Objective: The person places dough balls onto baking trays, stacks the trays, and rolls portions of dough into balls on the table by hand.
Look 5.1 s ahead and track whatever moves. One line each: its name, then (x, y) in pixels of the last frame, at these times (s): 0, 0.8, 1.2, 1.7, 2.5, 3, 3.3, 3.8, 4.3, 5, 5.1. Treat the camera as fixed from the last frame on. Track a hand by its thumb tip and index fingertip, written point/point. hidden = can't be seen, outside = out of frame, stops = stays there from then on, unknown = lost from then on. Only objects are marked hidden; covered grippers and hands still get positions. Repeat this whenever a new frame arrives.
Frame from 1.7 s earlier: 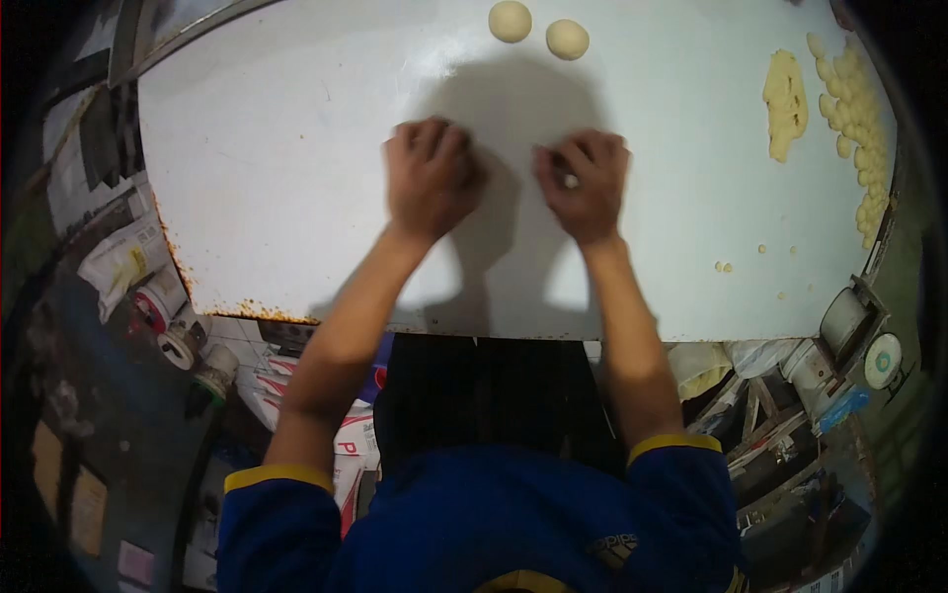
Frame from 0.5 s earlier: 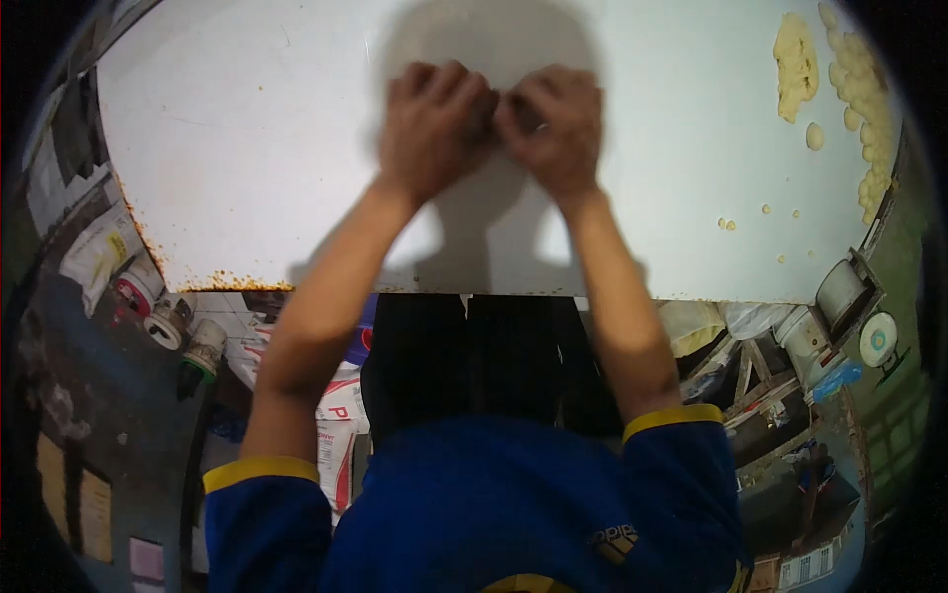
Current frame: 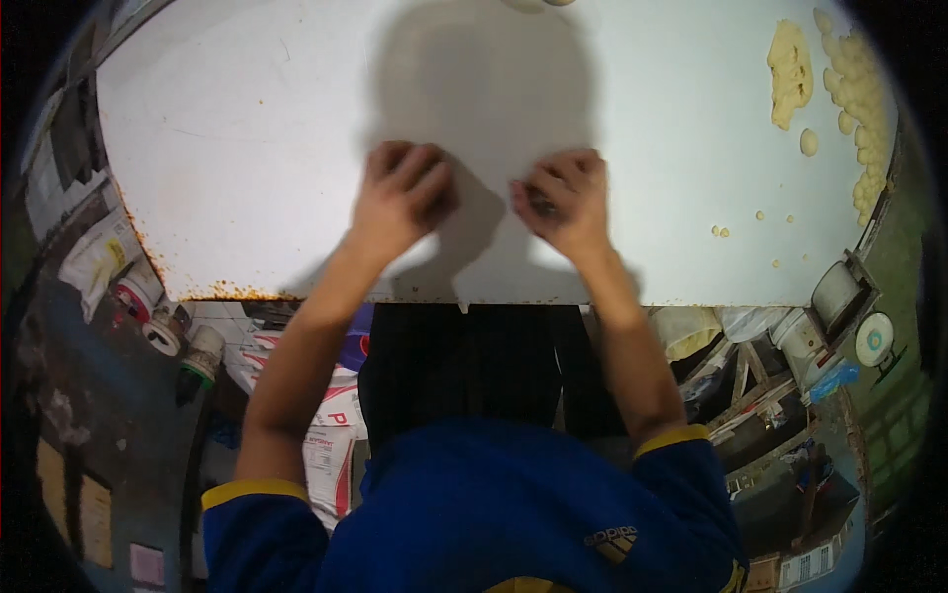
dough ball: hidden hidden hidden (440, 125) (493, 12) stops
dough ball: hidden (562, 187) (573, 174) (567, 133) (544, 25) stops
dough ball: hidden hidden hidden hidden hidden (823, 18) (753, 69) (548, 206) hidden hidden hidden
dough ball: hidden hidden hidden hidden (847, 54) (789, 81) (730, 112) (583, 197) (583, 183) (582, 165) hidden
left hand: (446, 181)/(445, 169) (440, 157)/(436, 146) (439, 148)/(434, 131) (440, 147)/(444, 104) (517, 153)/(517, 96) (643, 181)/(659, 138) (687, 194)/(677, 111) (542, 249)/(547, 211) (527, 219)/(535, 182) (498, 168)/(487, 142) (507, 211)/(502, 184)
right hand: (519, 180)/(533, 181) (536, 157)/(553, 160) (545, 148)/(563, 151) (551, 149)/(557, 110) (822, 51)/(846, 54) unknown

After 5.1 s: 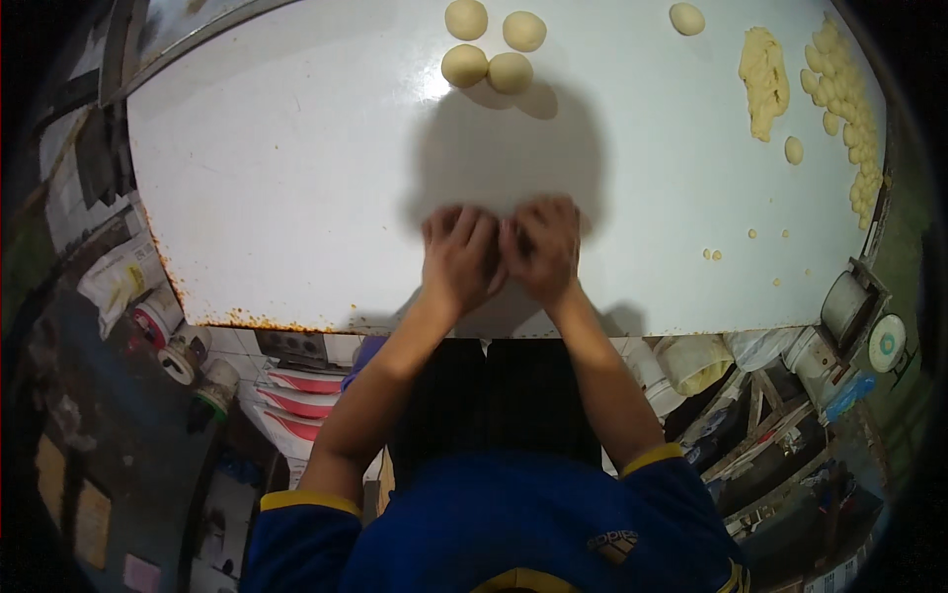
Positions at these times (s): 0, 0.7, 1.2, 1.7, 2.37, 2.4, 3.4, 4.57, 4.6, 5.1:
dough ball: hidden hidden hidden (429, 230) hidden hidden hidden (457, 113) stops
dough ball: hidden hidden hidden (576, 228) (553, 242) (566, 230) (531, 182) (506, 114) stops
dough ball: hidden hidden hidden hidden hidden hidden (687, 20) (687, 20) (687, 20) (659, 60)
left hand: (494, 250)/(487, 224) (490, 210)/(481, 191) (477, 249)/(475, 231) (450, 215)/(442, 199) (464, 211)/(463, 204) (450, 202)/(449, 194) (488, 173)/(485, 153) (489, 232)/(493, 195) (501, 232)/(508, 196) (604, 213)/(588, 147)
right hand: (506, 225)/(520, 224) (521, 196)/(533, 202) (522, 229)/(534, 232) (546, 204)/(558, 208) (524, 213)/(539, 221) (536, 203)/(550, 214) (509, 176)/(518, 166) (718, 126)/(752, 109) (719, 103)/(753, 83) (634, 93)/(642, 50)

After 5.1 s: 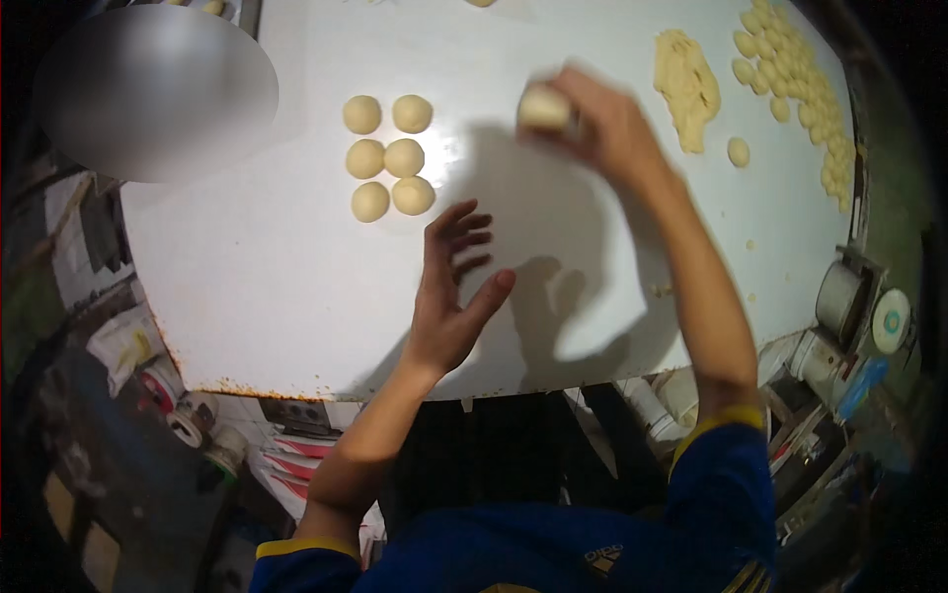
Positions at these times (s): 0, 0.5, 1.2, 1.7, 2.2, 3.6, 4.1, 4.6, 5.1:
dough ball: (544, 108) (457, 202) (377, 300) (380, 316) (382, 332) hidden (386, 293) (387, 237) (387, 237)
dough ball: hidden hidden (522, 275) hidden hidden hidden (492, 284) (421, 225) (421, 225)
left hand: (505, 277)/(481, 216) (445, 306)/(432, 282) (395, 292)/(386, 280) (436, 308)/(427, 292) (398, 314)/(387, 302) (420, 300)/(412, 287) (401, 298)/(387, 273) (387, 284)/(353, 239) (489, 383)/(562, 341)
right hand: (532, 148)/(533, 100) (458, 300)/(465, 287) (487, 271)/(497, 268) (451, 289)/(461, 286) (474, 302)/(486, 304) (455, 293)/(463, 289) (474, 290)/(470, 267) (426, 271)/(439, 223) (467, 412)/(516, 315)

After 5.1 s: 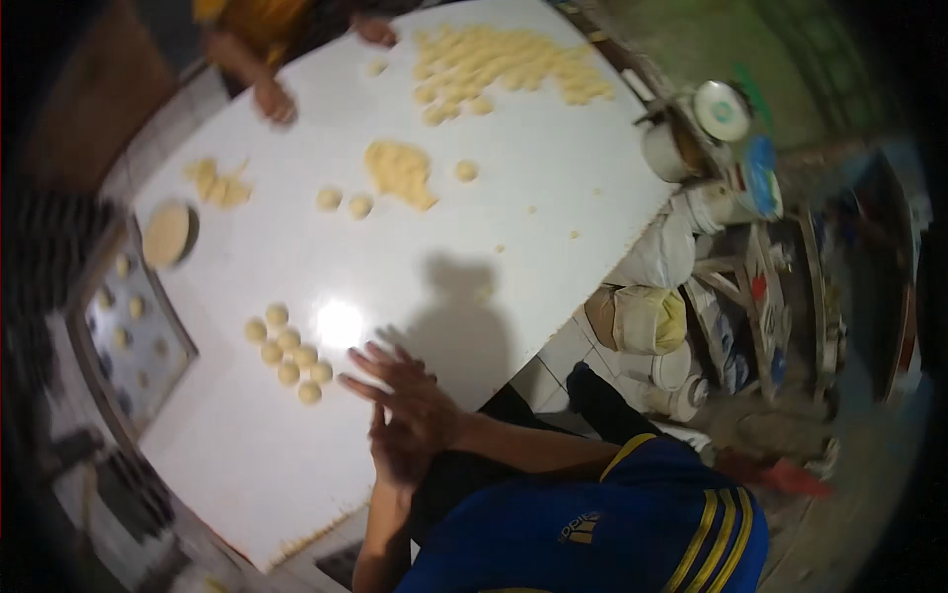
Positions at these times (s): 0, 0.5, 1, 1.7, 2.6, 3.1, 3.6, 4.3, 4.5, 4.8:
left hand: (369, 412)/(402, 372) (434, 294)/(444, 288) (512, 248)/(506, 250) (568, 158)/(567, 155) (540, 205)/(537, 205) (531, 200)/(533, 200) (519, 220)/(520, 220) (516, 254)/(518, 249) (526, 212)/(529, 206) (597, 91)/(599, 87)
right hand: (370, 434)/(351, 372) (664, 177)/(679, 170) (662, 161)/(667, 155) (676, 160)/(671, 127) (662, 132)/(664, 142) (667, 128)/(663, 131) (654, 130)/(649, 134) (669, 134)/(659, 125) (691, 149)/(670, 123) (664, 196)/(647, 149)

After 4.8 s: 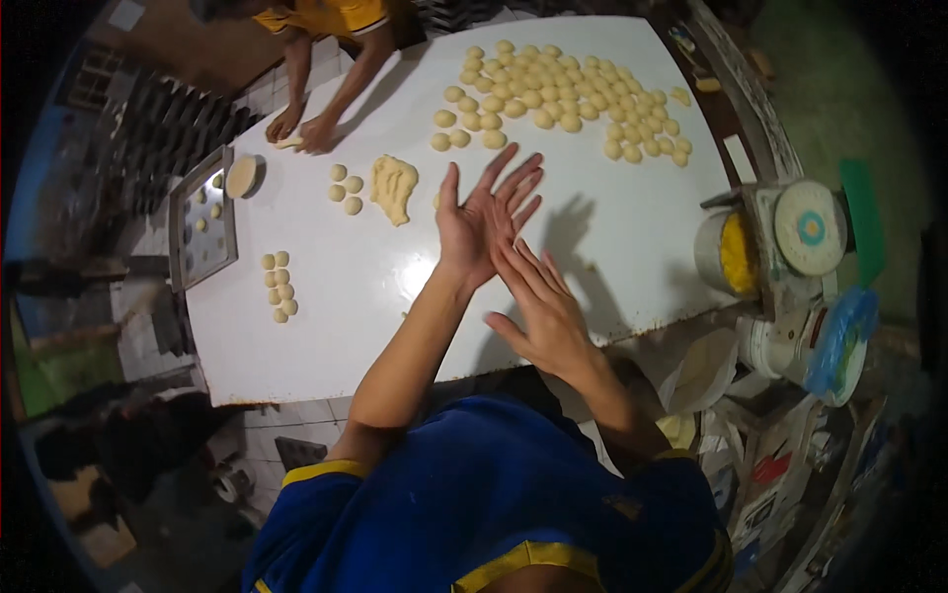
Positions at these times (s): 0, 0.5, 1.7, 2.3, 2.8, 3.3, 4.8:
dough ball: (440, 141) (440, 141) (440, 141) (440, 141) (411, 182) (343, 347) hidden
dough ball: (459, 138) (459, 138) (459, 138) (459, 138) (443, 170) (362, 342) hidden
left hand: (448, 169)/(509, 154) (390, 232)/(442, 198) (317, 338)/(340, 347) (418, 200)/(423, 181) (413, 200)/(407, 178) (354, 356)/(347, 341) (349, 363)/(341, 353)
right hand: (499, 311)/(506, 247) (389, 305)/(394, 215) (430, 348)/(446, 358) (463, 170)/(472, 145) (439, 183)/(438, 171) (361, 347)/(361, 338) (351, 352)/(355, 351)

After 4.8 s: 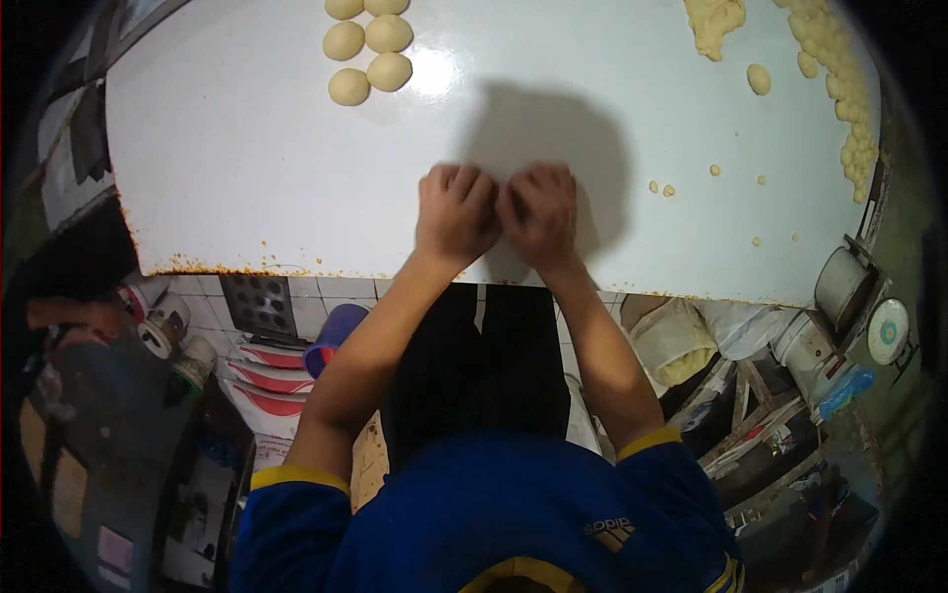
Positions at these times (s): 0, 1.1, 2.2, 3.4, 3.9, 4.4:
dough ball: hidden hidden (571, 211) (392, 120) stops
left hand: (490, 205)/(486, 185) (474, 200)/(474, 183) (450, 186)/(447, 168) (409, 120)/(394, 73) (556, 103)/(556, 42) (537, 148)/(523, 86)
right hand: (508, 188)/(519, 189) (518, 191)/(532, 192) (552, 184)/(565, 193) outside outside outside

